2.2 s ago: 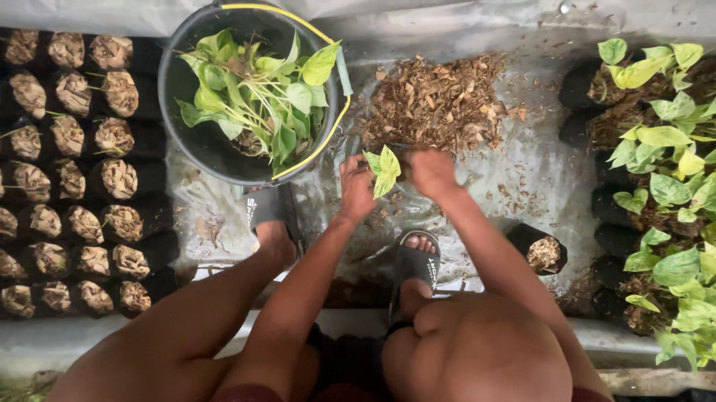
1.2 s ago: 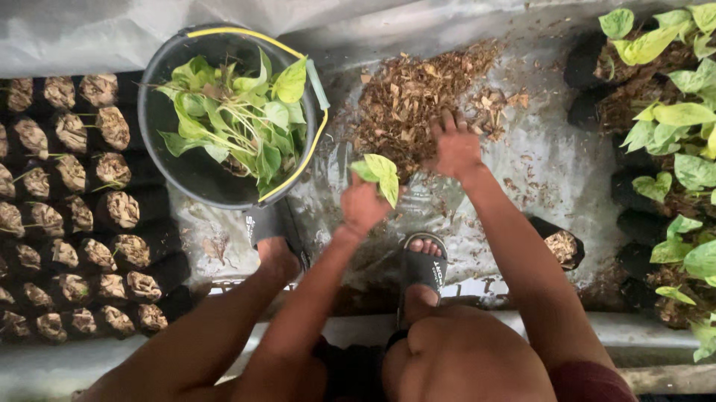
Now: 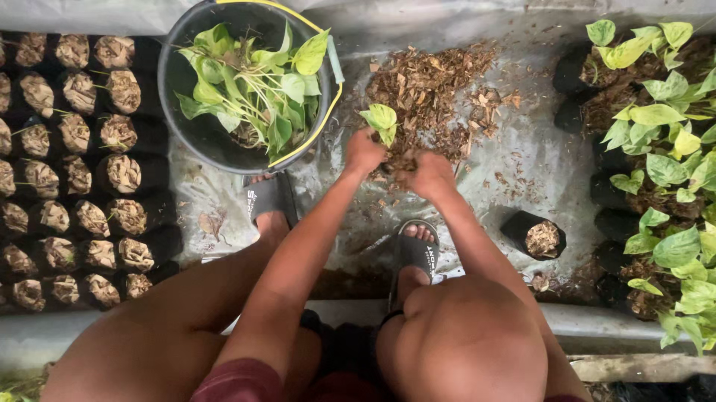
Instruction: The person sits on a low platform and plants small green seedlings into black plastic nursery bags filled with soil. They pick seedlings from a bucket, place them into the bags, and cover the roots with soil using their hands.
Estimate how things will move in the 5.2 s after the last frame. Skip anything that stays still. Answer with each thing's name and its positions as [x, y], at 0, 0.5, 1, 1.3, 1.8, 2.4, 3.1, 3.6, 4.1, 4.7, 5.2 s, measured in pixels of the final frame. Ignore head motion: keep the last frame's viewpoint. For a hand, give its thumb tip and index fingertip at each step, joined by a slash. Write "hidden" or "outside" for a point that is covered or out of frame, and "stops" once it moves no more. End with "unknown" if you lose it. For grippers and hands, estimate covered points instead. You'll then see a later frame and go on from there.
small green seedling in black nursery bag: [381, 127] [384, 137] [383, 143] [382, 145] [386, 146] [394, 168] [394, 164] [391, 171] [391, 170] [402, 169] [407, 161]
left hand: [392, 143]/[384, 133] [377, 157]/[365, 154] [384, 182]/[378, 180] [382, 187]/[377, 183] [386, 178]/[372, 165] [387, 176]/[389, 154] [385, 175]/[386, 155] [386, 173]/[391, 153] [374, 166]/[401, 157] [381, 164]/[398, 153] [388, 165]/[391, 150]
right hand: [398, 178]/[410, 161] [400, 171]/[418, 150] [402, 185]/[407, 161] [394, 189]/[397, 178] [399, 178]/[406, 167] [404, 181]/[405, 164] [407, 180]/[412, 163] [402, 186]/[400, 163] [417, 142]/[414, 135] [409, 137]/[404, 125] [431, 157]/[417, 144]

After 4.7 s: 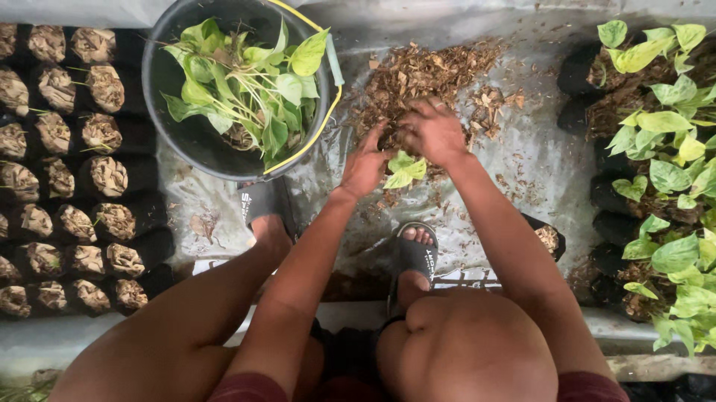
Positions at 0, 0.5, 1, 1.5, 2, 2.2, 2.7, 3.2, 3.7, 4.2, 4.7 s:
small green seedling in black nursery bag: [403, 171] [408, 163] [406, 147] [411, 154] [407, 153] [401, 147] [399, 149] [394, 155] [401, 155] [412, 163] [418, 161]
left hand: [380, 166]/[398, 154] [388, 167]/[392, 152] [385, 161]/[389, 155] [394, 171]/[390, 146] [395, 168]/[384, 148] [394, 164]/[379, 150] [390, 163]/[380, 152] [388, 189]/[387, 179] [396, 185]/[384, 157] [392, 174]/[396, 153] [397, 172]/[398, 154]
right hand: [411, 138]/[405, 126] [432, 160]/[419, 146] [409, 162]/[418, 127] [432, 159]/[424, 118] [430, 183]/[429, 166] [428, 181]/[426, 175] [409, 176]/[418, 154] [406, 178]/[412, 160] [415, 179]/[422, 152] [413, 167]/[420, 150] [419, 177]/[418, 155]

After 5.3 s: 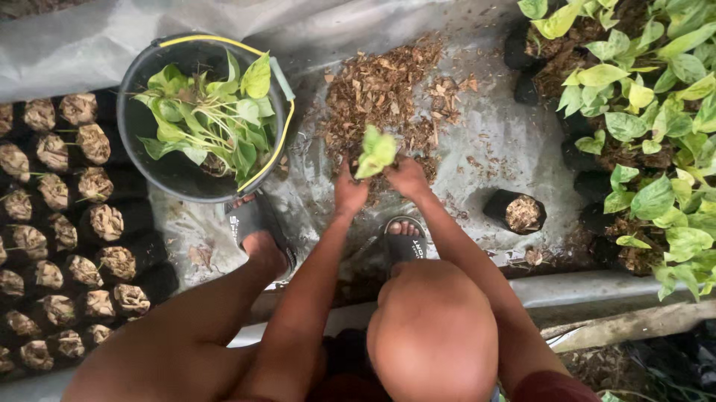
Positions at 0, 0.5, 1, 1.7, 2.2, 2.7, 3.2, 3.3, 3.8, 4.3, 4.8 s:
small green seedling in black nursery bag: [375, 155] [542, 152] [573, 124] stops
black nursery bag filled with husk: [517, 211] [517, 211] [517, 211] [517, 211] [517, 211] [508, 203] [350, 166] [345, 172] [352, 175] [348, 153] [344, 164]
left hand: [367, 172]/[342, 149] [378, 198]/[370, 177] [378, 215]/[372, 193] [328, 119]/[321, 115] [342, 136]/[334, 128] [334, 182]/[338, 176] [337, 183]/[330, 177] [329, 176]/[322, 172] [352, 180]/[327, 175] [349, 174]/[338, 160] [350, 178]/[341, 156]
right hand: [385, 168]/[390, 167] [523, 167]/[518, 163] [536, 150]/[529, 148] [373, 148]/[401, 119] [365, 131]/[378, 97] [524, 209]/[519, 201] [367, 165]/[372, 148] [362, 161]/[366, 138] [375, 163]/[368, 156] [364, 166]/[370, 162] [360, 176]/[355, 159]

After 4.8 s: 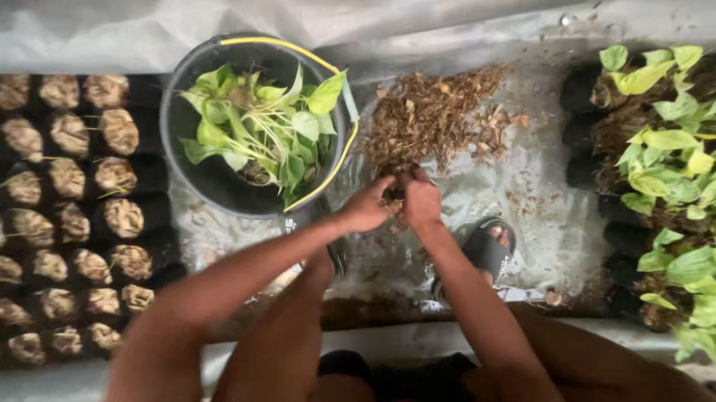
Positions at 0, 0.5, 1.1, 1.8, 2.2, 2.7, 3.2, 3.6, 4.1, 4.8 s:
leafy green seedling with pointed leaves: hidden hidden hidden hidden hidden hidden [278, 114] [274, 101] [403, 110] [390, 160]
left hand: [399, 204]/[388, 178] [384, 181]/[371, 167] [386, 187]/[374, 175] [380, 180]/[371, 175] [380, 186]/[374, 176] [379, 189]/[372, 179] [246, 130]/[246, 113] [235, 123]/[236, 117] [380, 157]/[378, 144] [403, 189]/[406, 167]
right hand: [402, 200]/[399, 181] [413, 178]/[421, 163] [409, 186]/[409, 173] [411, 179]/[413, 166] [401, 183]/[400, 172] [434, 164]/[437, 156] [403, 174]/[404, 159] [406, 182]/[408, 170] [427, 172]/[436, 141] [430, 193]/[421, 173]

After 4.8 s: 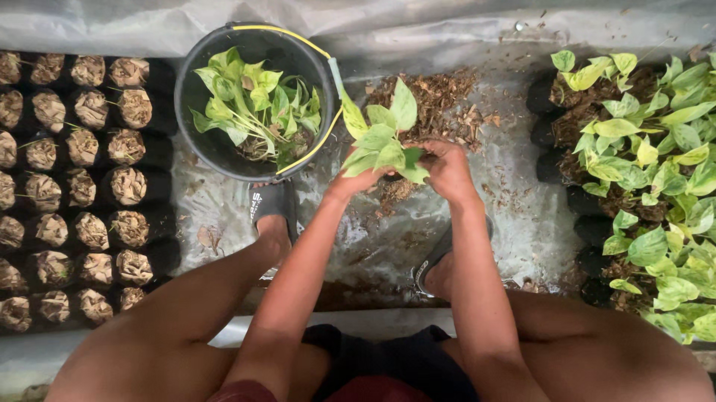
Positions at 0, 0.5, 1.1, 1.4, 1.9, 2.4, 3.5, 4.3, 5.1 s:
leafy green seedling with pointed leaves: [383, 136] [364, 143] [359, 162] [365, 164] [377, 183] [362, 165] [382, 172] [380, 184] [380, 180]
left hand: [394, 161]/[397, 140] [386, 150]/[391, 147] [374, 177]/[385, 175] [371, 181]/[370, 167] [375, 196]/[376, 185] [375, 174]/[369, 166] [382, 184]/[382, 175] [381, 188]/[378, 184] [380, 186]/[379, 178]
right hand: [418, 168]/[410, 148] [437, 168]/[437, 154] [406, 156]/[406, 152] [401, 167]/[397, 156] [400, 174]/[402, 162] [404, 175]/[406, 166] [400, 161]/[407, 150] [419, 141]/[422, 136] [402, 170]/[396, 155]

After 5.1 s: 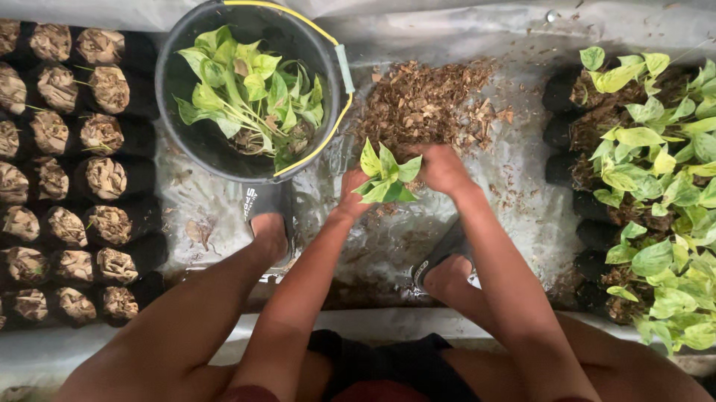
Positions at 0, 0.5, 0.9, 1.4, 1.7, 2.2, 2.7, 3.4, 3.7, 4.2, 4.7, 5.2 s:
black nursery bag filled with husk: hidden hidden hidden [400, 161] [396, 162] [393, 165] [387, 174] [387, 167] [387, 164] [388, 170] stops
leafy green seedling with pointed leaves: [386, 175] [391, 160] [409, 149] [385, 139] [378, 139] [375, 139] [375, 145] [386, 151] [381, 131] stops
left hand: [387, 183]/[385, 174] [389, 174]/[388, 167] [398, 162]/[400, 150] [391, 156]/[388, 137] [387, 152]/[382, 139] [379, 154]/[376, 141] [379, 160]/[377, 150] [384, 160]/[374, 144] [379, 155]/[378, 146] [381, 154]/[378, 149] [385, 158]/[379, 146] [385, 160]/[382, 139]
right hand: [412, 169]/[406, 150] [412, 152]/[414, 137] [407, 169]/[406, 152] [419, 127]/[416, 102] [419, 168]/[420, 145] [401, 164]/[419, 144] [394, 174]/[398, 161] [398, 162]/[402, 150] [401, 170]/[407, 154] [390, 173]/[397, 152] [382, 182]/[387, 171] [400, 177]/[406, 168]

